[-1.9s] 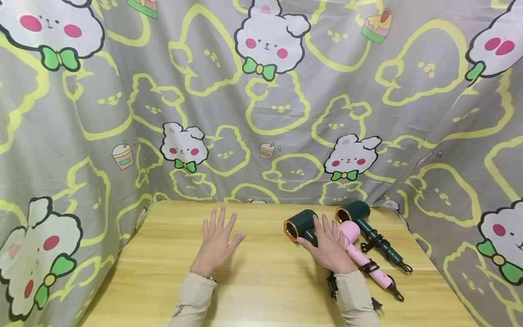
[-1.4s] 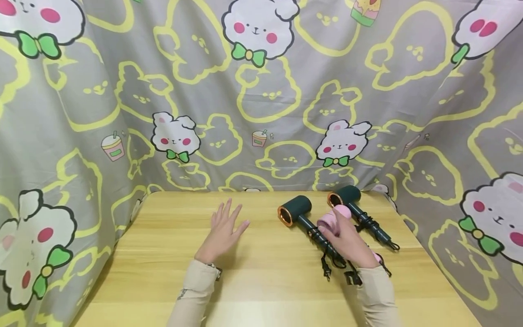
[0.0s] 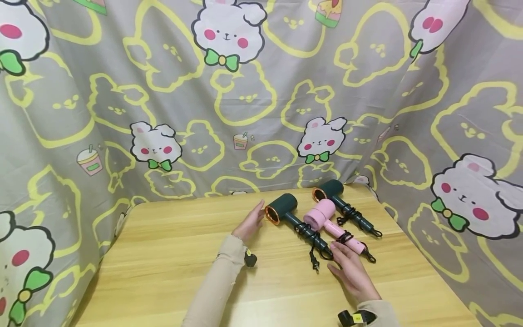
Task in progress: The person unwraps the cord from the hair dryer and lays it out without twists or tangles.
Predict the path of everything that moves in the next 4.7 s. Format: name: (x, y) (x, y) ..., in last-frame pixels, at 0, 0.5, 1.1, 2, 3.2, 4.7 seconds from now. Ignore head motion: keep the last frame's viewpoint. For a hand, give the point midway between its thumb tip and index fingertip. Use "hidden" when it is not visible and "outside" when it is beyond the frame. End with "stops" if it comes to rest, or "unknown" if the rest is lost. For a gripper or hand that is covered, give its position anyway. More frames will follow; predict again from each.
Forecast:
dark green hair dryer with black cord: (293, 222) (291, 222) (288, 222) (267, 215) (238, 215) (232, 224)
left hand: (263, 203) (268, 205) (265, 209) (243, 210) (205, 211) (216, 224)
right hand: (334, 245) (331, 242) (332, 240) (307, 218) (276, 208) (267, 214)

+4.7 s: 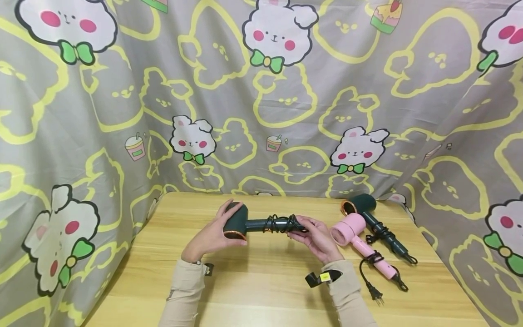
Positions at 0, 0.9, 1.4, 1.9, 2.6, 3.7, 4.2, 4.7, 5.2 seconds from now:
dark green hair dryer with black cord: (257, 225) (256, 227) (256, 229) (256, 230) (255, 230) (255, 233) (253, 231) (248, 230) (247, 229)
right hand: (296, 220) (294, 223) (299, 221) (300, 223) (293, 242) (307, 220) (301, 222) (291, 236) (288, 251)

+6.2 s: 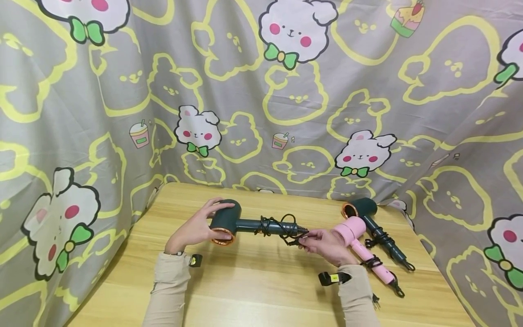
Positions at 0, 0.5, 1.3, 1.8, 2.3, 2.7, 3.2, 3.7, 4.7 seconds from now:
right hand: (300, 243) (313, 225) (314, 215) (304, 231) (295, 243) (293, 255) (303, 253) (308, 241) (313, 218)

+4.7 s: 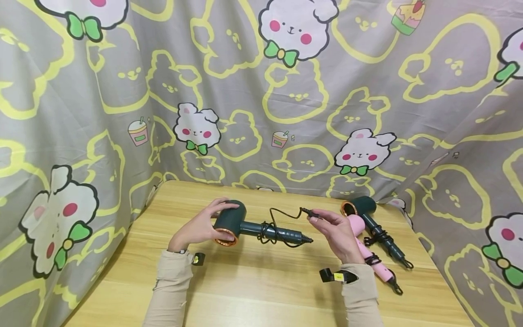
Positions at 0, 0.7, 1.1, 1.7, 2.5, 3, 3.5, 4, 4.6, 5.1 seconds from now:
right hand: (313, 216) (310, 214) (304, 224) (297, 247) (294, 255) (296, 255) (302, 248) (307, 231) (308, 227) (309, 216)

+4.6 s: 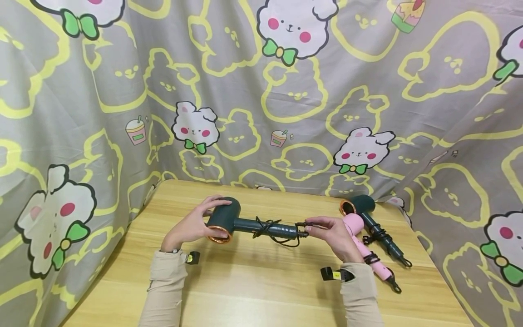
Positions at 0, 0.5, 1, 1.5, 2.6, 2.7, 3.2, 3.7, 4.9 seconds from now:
right hand: (307, 226) (308, 215) (305, 214) (297, 224) (293, 251) (295, 252) (301, 246) (300, 243) (304, 218)

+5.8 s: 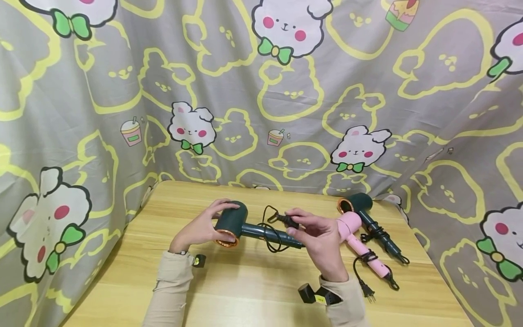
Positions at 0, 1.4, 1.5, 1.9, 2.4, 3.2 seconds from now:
dark green hair dryer with black cord: (254, 231) (245, 219) (244, 219) (246, 220) (246, 218) (250, 228)
left hand: (237, 225) (225, 215) (224, 215) (225, 215) (223, 214) (228, 221)
right hand: (291, 226) (261, 256) (259, 256) (244, 260) (264, 237) (306, 211)

